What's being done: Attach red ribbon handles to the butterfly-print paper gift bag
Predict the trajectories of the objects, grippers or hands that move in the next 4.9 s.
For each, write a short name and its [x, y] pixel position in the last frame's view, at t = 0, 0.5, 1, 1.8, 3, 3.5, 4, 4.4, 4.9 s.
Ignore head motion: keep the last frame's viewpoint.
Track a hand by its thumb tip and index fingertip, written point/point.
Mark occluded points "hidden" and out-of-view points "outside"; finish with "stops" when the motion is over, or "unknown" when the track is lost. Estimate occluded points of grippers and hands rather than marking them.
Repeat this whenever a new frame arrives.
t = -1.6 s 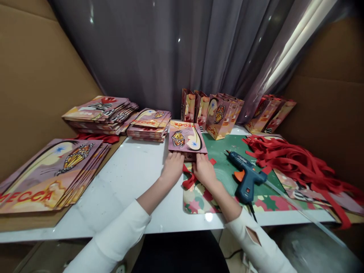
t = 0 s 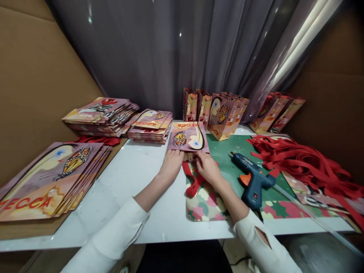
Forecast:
red ribbon strip: [195, 183] [195, 183] [195, 183] [194, 189] [194, 191] [196, 208] [219, 214] [220, 213] [211, 205]
left hand: [180, 157]/[184, 150] [184, 165]/[188, 166] [181, 163]/[183, 162] [183, 163]/[186, 162] [187, 159]/[187, 159] stops
right hand: [198, 161]/[193, 155] [199, 157]/[199, 163] [187, 173]/[187, 174] [190, 169]/[193, 169] [189, 163]/[188, 169] [192, 202]/[197, 210] [241, 249]/[239, 262] [256, 254]/[255, 263] [212, 206]/[212, 203]

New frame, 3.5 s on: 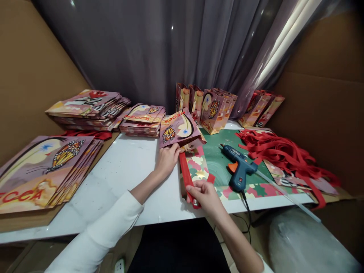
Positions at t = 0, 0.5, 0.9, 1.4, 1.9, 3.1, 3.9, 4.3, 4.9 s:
red ribbon strip: [188, 182] [208, 193] [209, 194] [202, 186] [207, 184] [208, 183] [276, 206] [340, 128] hidden
right hand: [185, 185]/[189, 194] [226, 221]/[225, 232] [238, 225]/[238, 234] [203, 191]/[203, 189] [207, 194]/[207, 200] [204, 187]/[202, 196] [279, 173]/[265, 179] [352, 121]/[340, 116] [268, 150]/[265, 148]

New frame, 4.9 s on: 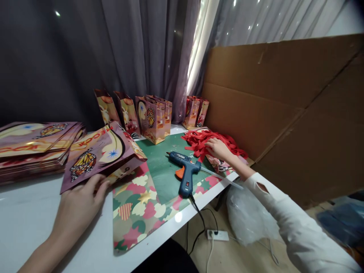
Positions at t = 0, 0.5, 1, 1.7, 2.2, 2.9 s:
red ribbon strip: hidden hidden [143, 211] [139, 232] stops
right hand: [207, 147]/[205, 146] [209, 138]/[210, 140] [124, 174]/[131, 179] [114, 187]/[115, 196] [118, 184]/[118, 193] [118, 187]/[119, 192]

